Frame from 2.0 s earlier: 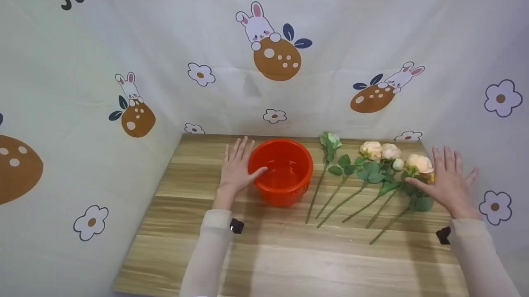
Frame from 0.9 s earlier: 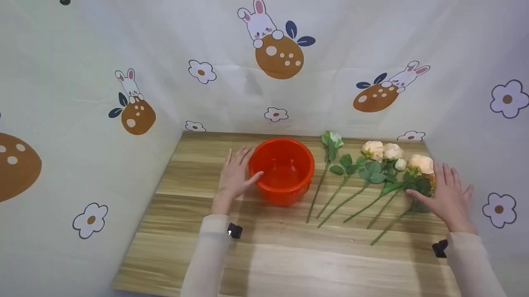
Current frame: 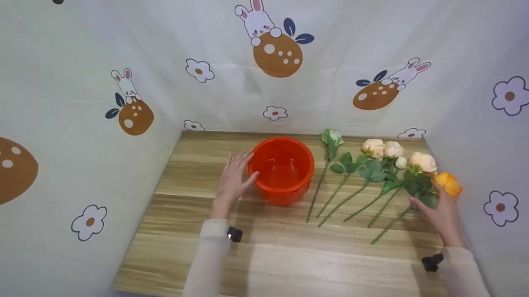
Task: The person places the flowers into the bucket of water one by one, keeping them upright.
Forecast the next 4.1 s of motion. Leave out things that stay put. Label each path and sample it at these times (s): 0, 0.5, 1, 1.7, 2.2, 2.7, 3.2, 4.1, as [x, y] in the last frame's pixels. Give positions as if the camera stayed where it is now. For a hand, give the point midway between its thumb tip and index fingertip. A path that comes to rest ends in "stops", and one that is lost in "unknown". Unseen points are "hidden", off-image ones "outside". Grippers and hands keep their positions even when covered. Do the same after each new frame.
orange rose: [425, 199] [425, 199] [425, 199] [423, 200] [423, 199] [426, 194] [428, 181] [420, 154]
right hand: [421, 192] [416, 201] [409, 211] [397, 217] [404, 215] [408, 211] [410, 202] [399, 179]

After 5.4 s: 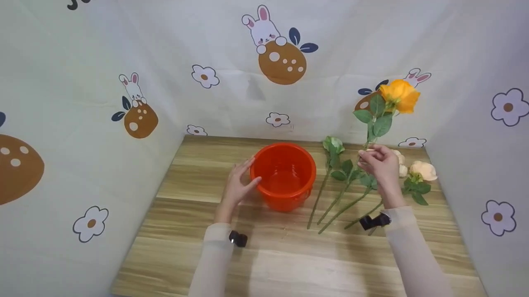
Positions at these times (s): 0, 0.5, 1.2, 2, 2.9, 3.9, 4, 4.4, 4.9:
orange rose: [378, 119] [354, 107] [321, 102] [283, 124] [276, 137] stops
right hand: [360, 152] [337, 141] [304, 138] [274, 157] [272, 170] [275, 167] [276, 165] [279, 159] [291, 152]

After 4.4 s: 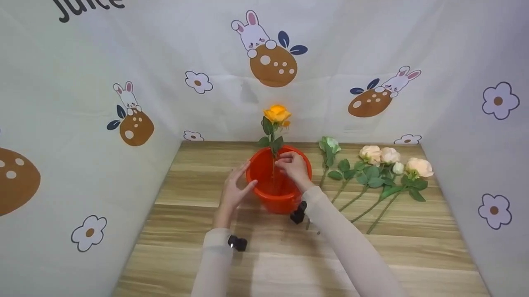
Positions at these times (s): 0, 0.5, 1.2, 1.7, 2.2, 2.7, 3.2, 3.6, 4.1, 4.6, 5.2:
right hand: [275, 161] [286, 153] [324, 143] [352, 146] [382, 162] [398, 177] [402, 189] [399, 195] [398, 197] [395, 197] [393, 198]

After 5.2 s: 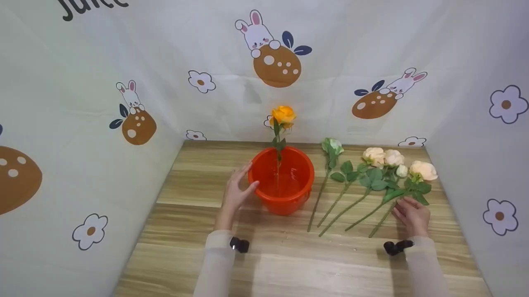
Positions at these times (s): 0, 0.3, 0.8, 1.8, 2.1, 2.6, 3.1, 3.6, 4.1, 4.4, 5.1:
pale peach rose: [411, 186] [411, 186] [413, 185] [417, 175] [420, 167] [422, 156] [419, 146] [415, 135] [400, 123] [386, 116] [365, 103]
right hand: [396, 201] [397, 201] [398, 200] [401, 190] [402, 184] [401, 175] [397, 167] [390, 159] [377, 149] [365, 144] [346, 134]

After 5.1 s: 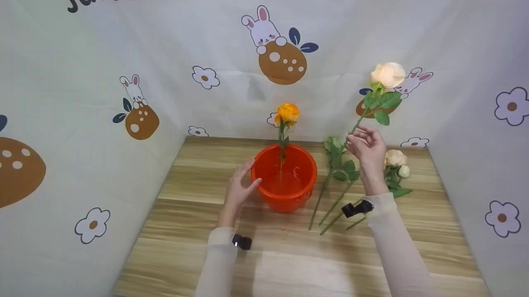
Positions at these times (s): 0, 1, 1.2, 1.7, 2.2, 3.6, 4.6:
pale peach rose: [372, 102] [337, 106] [325, 113] [299, 126] [292, 133] [295, 140] [295, 139]
right hand: [350, 133] [316, 137] [306, 144] [288, 156] [284, 161] [281, 165] [284, 161]

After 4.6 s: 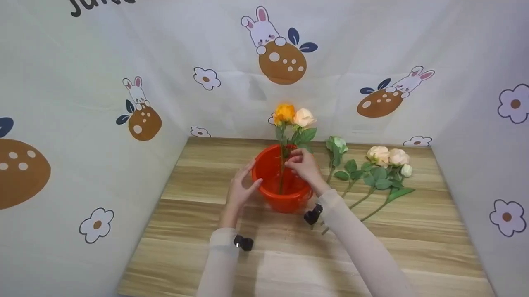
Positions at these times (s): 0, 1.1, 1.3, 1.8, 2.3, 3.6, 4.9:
right hand: [285, 160] [298, 156] [302, 156] [311, 156] [320, 160] [340, 175] [358, 193]

